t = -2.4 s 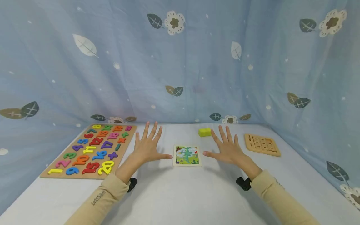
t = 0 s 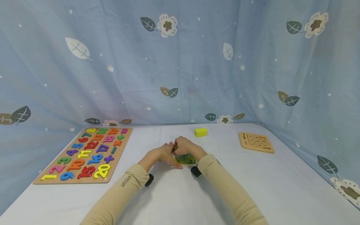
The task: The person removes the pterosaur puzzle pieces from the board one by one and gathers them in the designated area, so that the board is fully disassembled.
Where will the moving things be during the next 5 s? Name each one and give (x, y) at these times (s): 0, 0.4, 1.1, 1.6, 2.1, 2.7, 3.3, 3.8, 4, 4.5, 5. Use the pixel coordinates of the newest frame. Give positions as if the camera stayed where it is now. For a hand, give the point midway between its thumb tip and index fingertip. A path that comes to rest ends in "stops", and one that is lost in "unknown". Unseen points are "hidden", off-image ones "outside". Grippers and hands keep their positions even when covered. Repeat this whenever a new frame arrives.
dark brown and yellow corner puzzle piece: (175, 147) (176, 146) (180, 143) (195, 142) (202, 144) (203, 147) hidden hidden hidden hidden hidden
right hand: (173, 152) (173, 152) (176, 149) (191, 148) (199, 150) (200, 151) (184, 150) (182, 155) (182, 155) stops

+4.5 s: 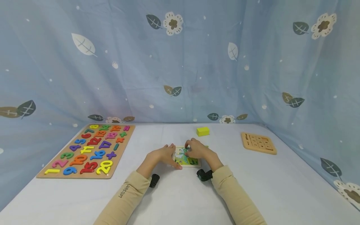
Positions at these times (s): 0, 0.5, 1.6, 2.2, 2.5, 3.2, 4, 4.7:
white and teal edge puzzle piece: (187, 149) (187, 148) (191, 144) (207, 143) (213, 145) (217, 149) stops
right hand: (183, 153) (181, 152) (188, 146) (206, 144) (213, 145) (217, 150) (203, 142) (189, 151)

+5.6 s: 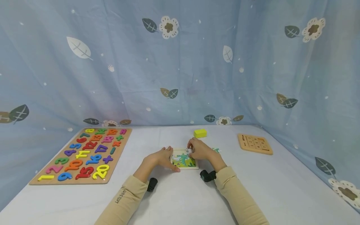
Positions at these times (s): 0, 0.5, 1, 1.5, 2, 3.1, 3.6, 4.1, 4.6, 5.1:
pale corner puzzle piece with red patch: (190, 151) (190, 150) (193, 147) (206, 143) (214, 142) (224, 148) (224, 150) (225, 150) (224, 150) hidden
right hand: (187, 154) (185, 154) (187, 151) (201, 144) (209, 143) (222, 149) (223, 152) (223, 152) (221, 149) (215, 146)

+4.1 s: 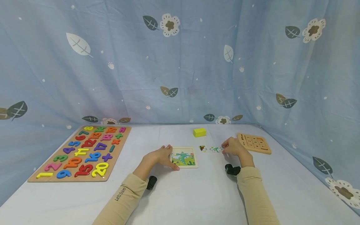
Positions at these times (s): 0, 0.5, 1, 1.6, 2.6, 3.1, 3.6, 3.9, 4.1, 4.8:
right hand: (222, 151) (220, 148) (214, 145) (195, 145) (174, 157) (172, 158) (172, 158) (172, 160) stops

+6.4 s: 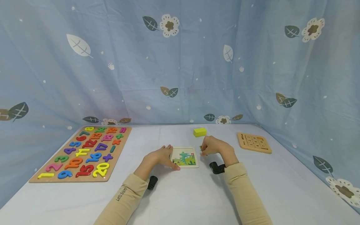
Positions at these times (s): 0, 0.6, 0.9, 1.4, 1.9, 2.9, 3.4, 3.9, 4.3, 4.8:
teal center puzzle piece: (184, 156) (184, 156) (184, 156) (184, 156) (184, 156) (184, 155) (184, 153) (184, 151) (184, 151) (191, 146)
right hand: (201, 157) (204, 159) (205, 160) (204, 160) (185, 154) (180, 158) (179, 158) (179, 156) (179, 154) (185, 151)

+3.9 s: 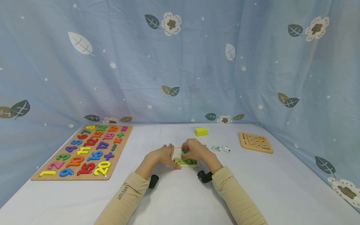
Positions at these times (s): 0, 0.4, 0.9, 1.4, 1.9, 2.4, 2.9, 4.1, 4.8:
teal center puzzle piece: (185, 151) (185, 150) (193, 145) (204, 143) (215, 142) (220, 151) (220, 156) (220, 158) hidden
right hand: (180, 155) (180, 154) (187, 150) (199, 150) (211, 147) (216, 152) (217, 155) (215, 153) (188, 154)

